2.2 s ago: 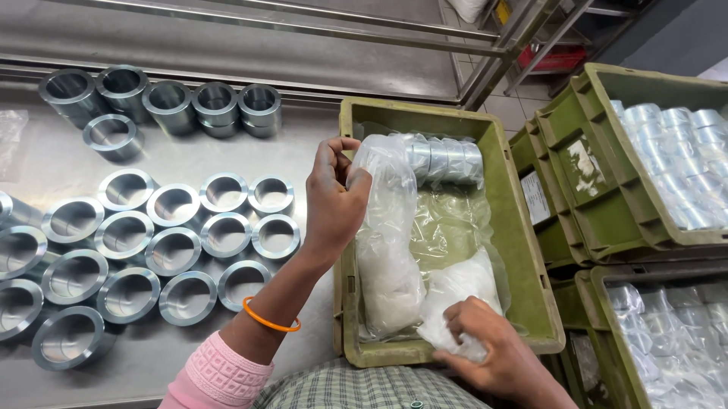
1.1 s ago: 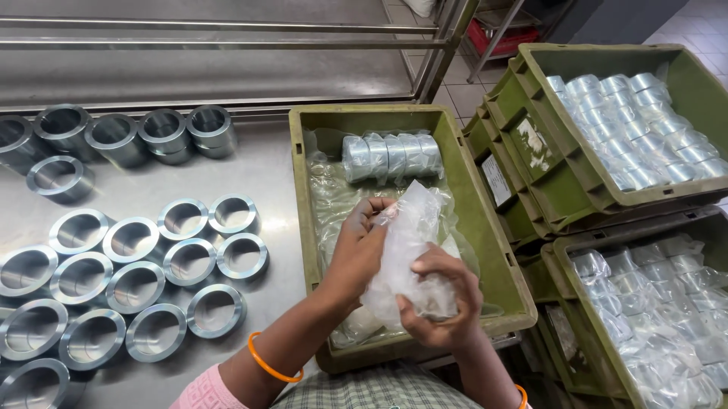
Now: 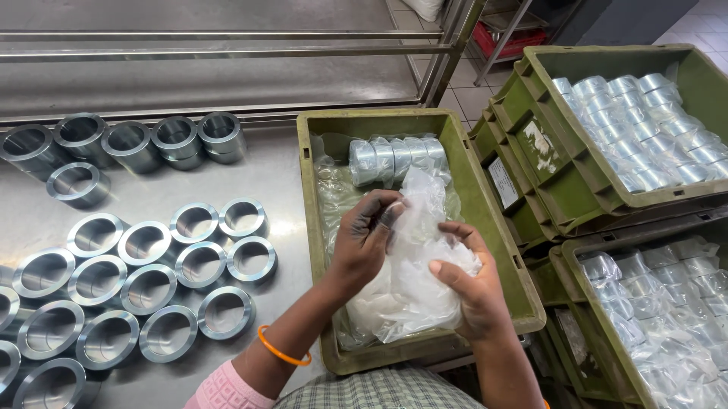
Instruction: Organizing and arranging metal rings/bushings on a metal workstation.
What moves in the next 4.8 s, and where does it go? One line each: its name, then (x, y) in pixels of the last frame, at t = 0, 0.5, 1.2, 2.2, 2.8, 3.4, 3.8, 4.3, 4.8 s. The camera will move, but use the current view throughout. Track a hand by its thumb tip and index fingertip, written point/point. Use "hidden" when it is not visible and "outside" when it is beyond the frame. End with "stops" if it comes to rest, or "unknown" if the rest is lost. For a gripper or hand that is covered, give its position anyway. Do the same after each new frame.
clear plastic bag stuffed with wrappers: (375, 293) (386, 307) (379, 302) (367, 279) (364, 256) (363, 266) (372, 307) (382, 329) (381, 322)
crumpled white plastic wad: (430, 259) (432, 235) (423, 236) (423, 226) (435, 223) (439, 239) (437, 245) (410, 235) (424, 230)
left hand: (395, 207)/(404, 207) (410, 237)/(418, 243) (398, 255)/(391, 245) (408, 257)/(407, 244) (431, 279)/(428, 273) (441, 286)/(427, 283) (386, 272)/(370, 248) (401, 313)/(385, 309) (398, 304)/(392, 307)
right hand: (439, 266)/(441, 227) (440, 242)/(467, 226) (440, 265)/(455, 216) (438, 264)/(433, 249) (453, 257)/(460, 220) (452, 248)/(454, 253) (448, 258)/(437, 234) (403, 275)/(400, 255) (408, 333)/(405, 319)

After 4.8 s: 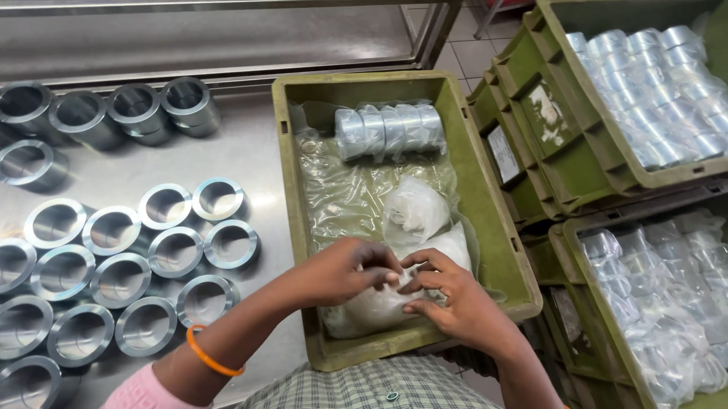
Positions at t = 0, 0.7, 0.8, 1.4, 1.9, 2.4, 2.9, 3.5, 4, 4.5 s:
clear plastic bag stuffed with wrappers: (370, 307) (384, 295) (383, 298) (376, 288) (386, 284) stops
shiny metal ring: (349, 133) (349, 133) (349, 133) (349, 133) (378, 133) (366, 143) (373, 166) (376, 149) (371, 155) (362, 134)
bunch of clear plastic wrappers: hidden hidden hidden hidden hidden hidden (393, 177) (402, 149) (493, 167) (412, 205)
left hand: (393, 278)/(387, 280) (377, 281)/(374, 266) (378, 284)/(380, 271) (384, 300)/(392, 281) (393, 256)/(391, 242) (416, 194)/(412, 192) (370, 150)/(375, 149) (359, 139)/(387, 146) (380, 171)/(376, 154) (371, 165)/(372, 147)
right hand: (403, 307)/(401, 292) (384, 296)/(396, 241) (385, 305)/(387, 259) (411, 300)/(406, 278) (380, 148)/(390, 127) (374, 170)/(371, 142) (390, 148)/(396, 140) (400, 129)/(424, 124) (489, 106)/(494, 96) (377, 151)/(367, 141)

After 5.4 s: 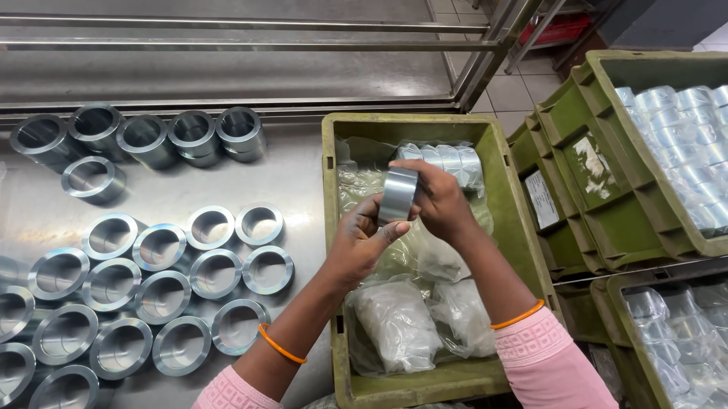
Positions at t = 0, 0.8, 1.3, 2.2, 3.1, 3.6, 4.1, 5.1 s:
shiny metal ring: (398, 194) (392, 204) (317, 181) (108, 265) (37, 271) (43, 265) stops
shiny metal ring: (409, 157) (409, 157) (409, 157) (420, 230) (413, 226) (421, 207) (478, 276) (450, 226)
bunch of clear plastic wrappers: (436, 248) (432, 246) (430, 227) (474, 275) (468, 271) (478, 269) (499, 313) (468, 296)
left hand: (407, 225)/(407, 207) (406, 232)/(407, 209) (326, 211)/(328, 187) (125, 269)/(117, 260) (80, 270)/(54, 281) (384, 232)/(390, 208) (412, 226)/(447, 226) (449, 249)/(440, 222)
right hand: (405, 189)/(395, 171) (408, 195)/(392, 166) (405, 203)/(409, 179) (449, 233)/(469, 203) (433, 223)/(443, 212) (460, 187)/(442, 190) (461, 240)/(450, 233) (443, 234)/(428, 228)

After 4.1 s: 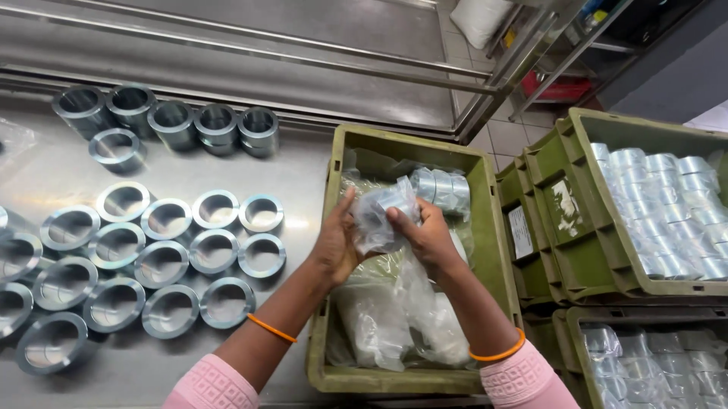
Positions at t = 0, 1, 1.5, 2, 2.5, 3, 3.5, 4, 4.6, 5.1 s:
shiny metal ring: (382, 216) (377, 192) (388, 191) (381, 181) (293, 132) (289, 158) (288, 189) (281, 214) stops
shiny metal ring: (424, 185) (424, 185) (424, 185) (424, 185) (424, 185) (426, 170) (416, 170) (404, 186) (372, 197) (381, 204)
bunch of clear plastic wrappers: (416, 282) (397, 270) (407, 246) (411, 245) (431, 235) (439, 236) (429, 219) (429, 230) (386, 261) (394, 261)
shiny metal ring: (262, 212) (262, 212) (262, 212) (262, 212) (262, 212) (260, 190) (256, 227) (256, 251) stops
shiny metal ring: (262, 254) (262, 254) (262, 254) (262, 254) (262, 254) (262, 254) (277, 271) (280, 298) stops
left hand: (350, 189)/(385, 200) (381, 216)/(379, 193) (386, 223)/(392, 211) (386, 220)/(389, 201) (307, 142)/(299, 136) (298, 182)/(299, 170) (306, 221)/(298, 204) (334, 192)/(331, 170) (347, 166)/(383, 176) (354, 171)/(382, 185)
right hand: (392, 209)/(387, 207) (383, 211)/(373, 204) (395, 197)/(388, 177) (392, 193)/(394, 169) (419, 197)/(427, 183) (420, 189)/(431, 174) (414, 175)/(423, 155) (410, 182)/(414, 176) (364, 230)/(372, 199) (384, 215)/(383, 189)

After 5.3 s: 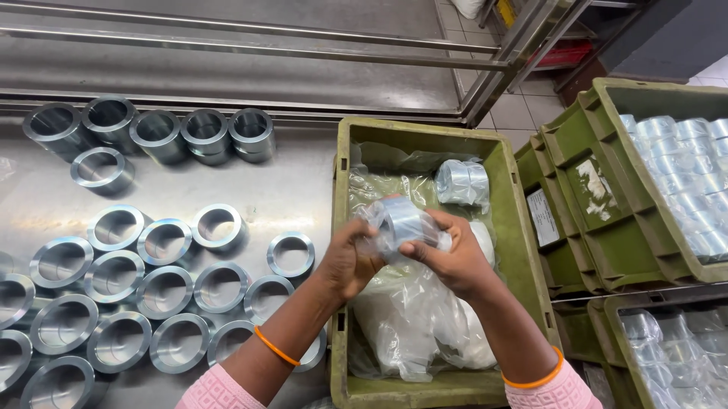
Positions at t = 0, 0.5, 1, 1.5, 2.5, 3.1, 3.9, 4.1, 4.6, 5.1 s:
shiny metal ring: (398, 226) (389, 236) (399, 248) (399, 232) (422, 216) (200, 165) (89, 122) stops
bunch of clear plastic wrappers: (421, 290) (430, 303) (450, 285) (468, 293) (451, 291) (455, 259) (451, 257) (453, 263) (464, 273) (464, 233)
shiny metal ring: (216, 226) (216, 226) (216, 226) (216, 226) (216, 226) (216, 226) (216, 226) (216, 226) (255, 229) (247, 216)
left hand: (377, 219)/(396, 203) (396, 235)/(399, 217) (401, 244)/(405, 227) (398, 240)/(393, 220) (414, 252)/(418, 227) (234, 176)/(218, 166) (144, 195)/(93, 185) (173, 208)/(126, 204) (241, 218)/(183, 210) (243, 219)/(243, 196)
right hand: (404, 249)/(400, 226) (407, 265)/(433, 261) (432, 226)/(451, 228) (447, 228)/(444, 217) (416, 224)/(412, 210) (450, 230)/(461, 210) (440, 233)/(449, 211) (439, 234)/(448, 213) (449, 239)/(456, 217) (453, 176)/(476, 159)

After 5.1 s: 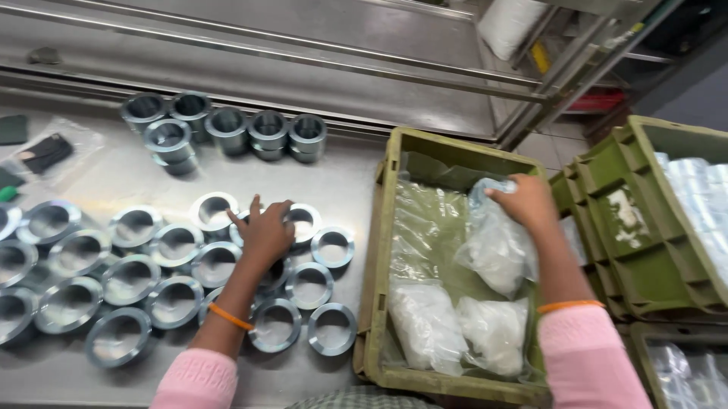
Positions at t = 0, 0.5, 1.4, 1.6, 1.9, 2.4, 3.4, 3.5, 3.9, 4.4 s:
shiny metal ring: (489, 195) (480, 187) (435, 209) (424, 217) (420, 230) (434, 217) (430, 223) (430, 216) (441, 211) (453, 214)
bunch of clear plastic wrappers: (497, 250) (485, 236) (467, 262) (445, 281) (447, 293) (444, 283) (499, 244) (502, 256) (451, 293) (453, 281)
left hand: (290, 226)/(290, 205) (320, 218)/(316, 187) (417, 203)/(424, 203) (401, 197)/(426, 209) (390, 191)/(417, 201) (406, 219)/(427, 209) (434, 240)/(429, 228) (435, 233)/(430, 223) (442, 238)/(444, 223) (448, 247)/(453, 229)
right hand: (489, 195)/(511, 180) (478, 194)/(493, 172) (450, 213)/(447, 207) (431, 247)/(424, 210) (434, 263)/(423, 234) (432, 259)/(438, 232) (524, 216)/(544, 194) (520, 217)/(519, 201) (442, 228)/(430, 214) (446, 223)/(435, 211)

